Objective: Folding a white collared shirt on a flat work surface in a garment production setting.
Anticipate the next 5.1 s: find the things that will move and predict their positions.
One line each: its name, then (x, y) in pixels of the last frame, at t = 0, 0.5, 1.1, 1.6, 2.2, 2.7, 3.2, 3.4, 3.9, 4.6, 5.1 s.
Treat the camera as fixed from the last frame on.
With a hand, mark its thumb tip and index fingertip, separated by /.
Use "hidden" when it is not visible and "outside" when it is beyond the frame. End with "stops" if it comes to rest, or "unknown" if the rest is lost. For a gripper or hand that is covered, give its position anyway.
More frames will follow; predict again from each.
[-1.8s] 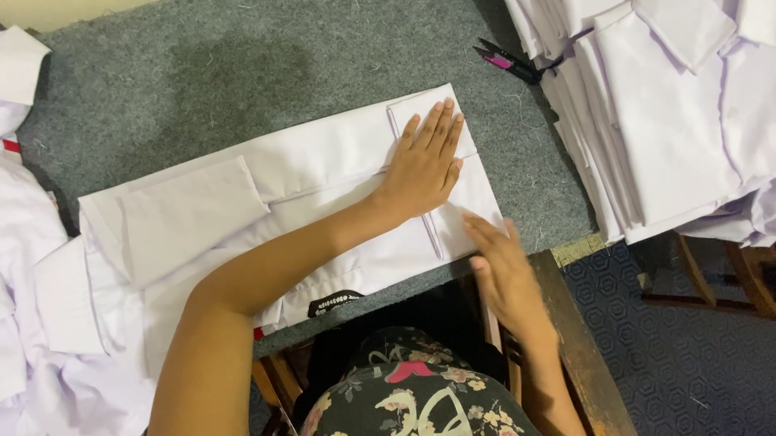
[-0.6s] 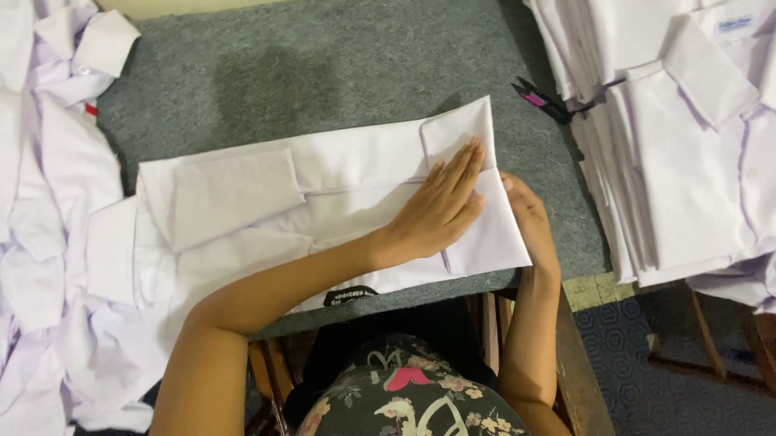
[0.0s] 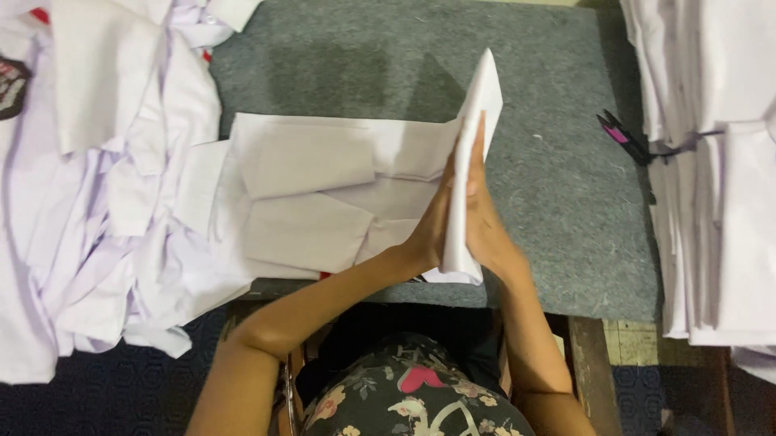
white collared shirt: (370, 196) (320, 165) (306, 178) (306, 177) (300, 189) (299, 190) (288, 197) (298, 193) (299, 194) (465, 206) (451, 192)
left hand: (475, 179)/(482, 135) (344, 178)/(353, 143) (251, 241)/(269, 213) (227, 211)/(255, 185) (225, 239)/(226, 226) (220, 253)/(227, 251) (216, 255)/(220, 261) (217, 257)/(217, 254) (213, 246)/(225, 246) (385, 129)/(382, 126) (372, 115)/(357, 111)
right hand: (469, 180)/(480, 116) (275, 193)/(255, 124) (252, 201)/(237, 150) (248, 192)/(234, 140) (251, 201)/(238, 154) (245, 202)/(231, 156) (271, 132)/(256, 89) (269, 136)/(299, 115) (279, 135)/(309, 117) (532, 181)/(521, 190) (517, 162)/(517, 172)

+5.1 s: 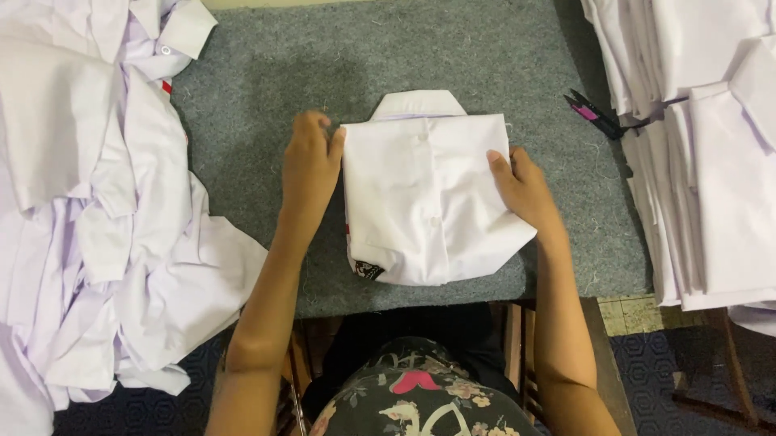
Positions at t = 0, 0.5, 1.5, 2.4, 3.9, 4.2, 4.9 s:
left hand: (342, 128)/(326, 126) (358, 254)/(360, 239) (357, 288)/(356, 296) (405, 247)/(393, 206) (491, 158)/(504, 128) stops
right hand: (493, 156)/(496, 165) (461, 129)/(458, 98) (357, 165)/(339, 135) (357, 164)/(340, 140) (529, 237)/(510, 235) (518, 259)/(505, 262) (533, 252)/(526, 242)

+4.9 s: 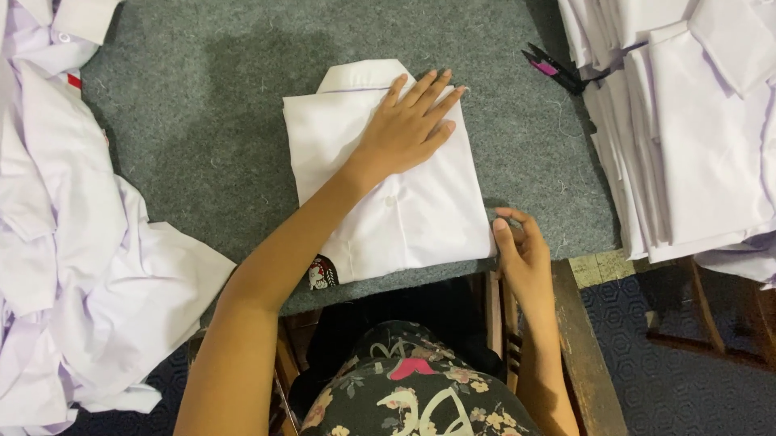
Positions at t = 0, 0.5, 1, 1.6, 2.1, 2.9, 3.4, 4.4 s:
left hand: (452, 124)/(462, 87) (453, 126)/(461, 87) (455, 124)/(463, 86) (451, 120)/(461, 85) (446, 116)/(457, 81) (410, 94)/(415, 62) stops
right hand: (500, 222)/(493, 213) (506, 219)/(515, 205) (373, 250)/(360, 213) (401, 287)/(383, 267) (425, 212)/(433, 171) (411, 133)/(418, 91) (412, 142)/(437, 98) (409, 174)/(417, 125)

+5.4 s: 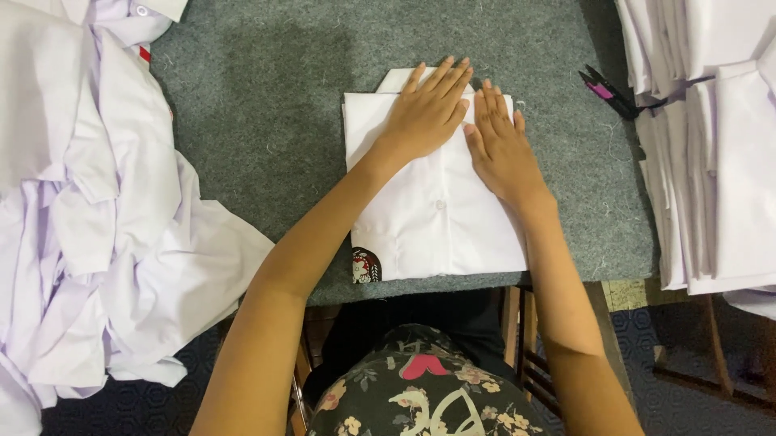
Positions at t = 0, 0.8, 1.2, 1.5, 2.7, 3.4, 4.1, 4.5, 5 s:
left hand: (465, 102)/(470, 68) (394, 140)/(374, 94) (396, 122)/(390, 74) (396, 119)/(397, 79) (397, 119)/(397, 79) (395, 120)/(396, 79) (395, 120)/(397, 81) (394, 120)/(397, 79) (407, 138)/(397, 95)
right hand: (469, 126)/(477, 91) (472, 123)/(493, 95) (425, 161)/(426, 118) (385, 214)/(380, 167) (413, 312)/(397, 275) (331, 261)/(339, 205) (364, 324)/(349, 308) (430, 229)/(433, 189) (466, 243)/(456, 207)

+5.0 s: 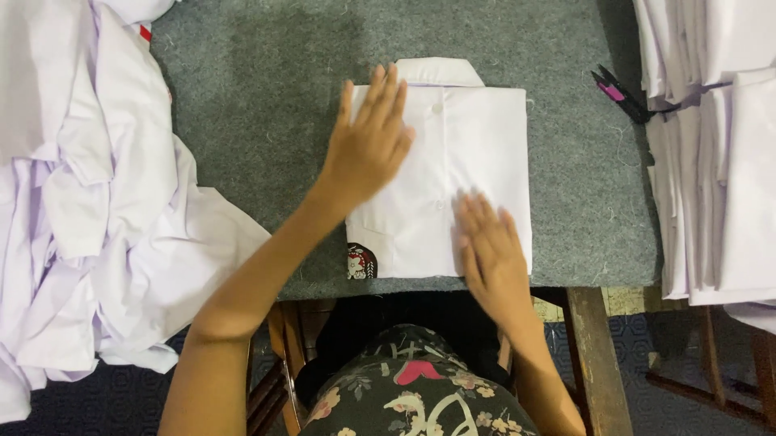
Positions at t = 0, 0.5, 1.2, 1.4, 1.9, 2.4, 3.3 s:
left hand: (412, 128)/(404, 82) (440, 204)/(434, 155) (446, 165)/(444, 120) (442, 122)/(436, 82) (443, 121)/(437, 81) (446, 122)/(438, 81) (405, 138)/(390, 86)
right hand: (467, 239)/(459, 202) (445, 200)/(453, 159) (460, 161)/(474, 119) (446, 126)/(451, 86) (481, 104)/(510, 75) (491, 147)/(515, 112) (452, 204)/(465, 160)

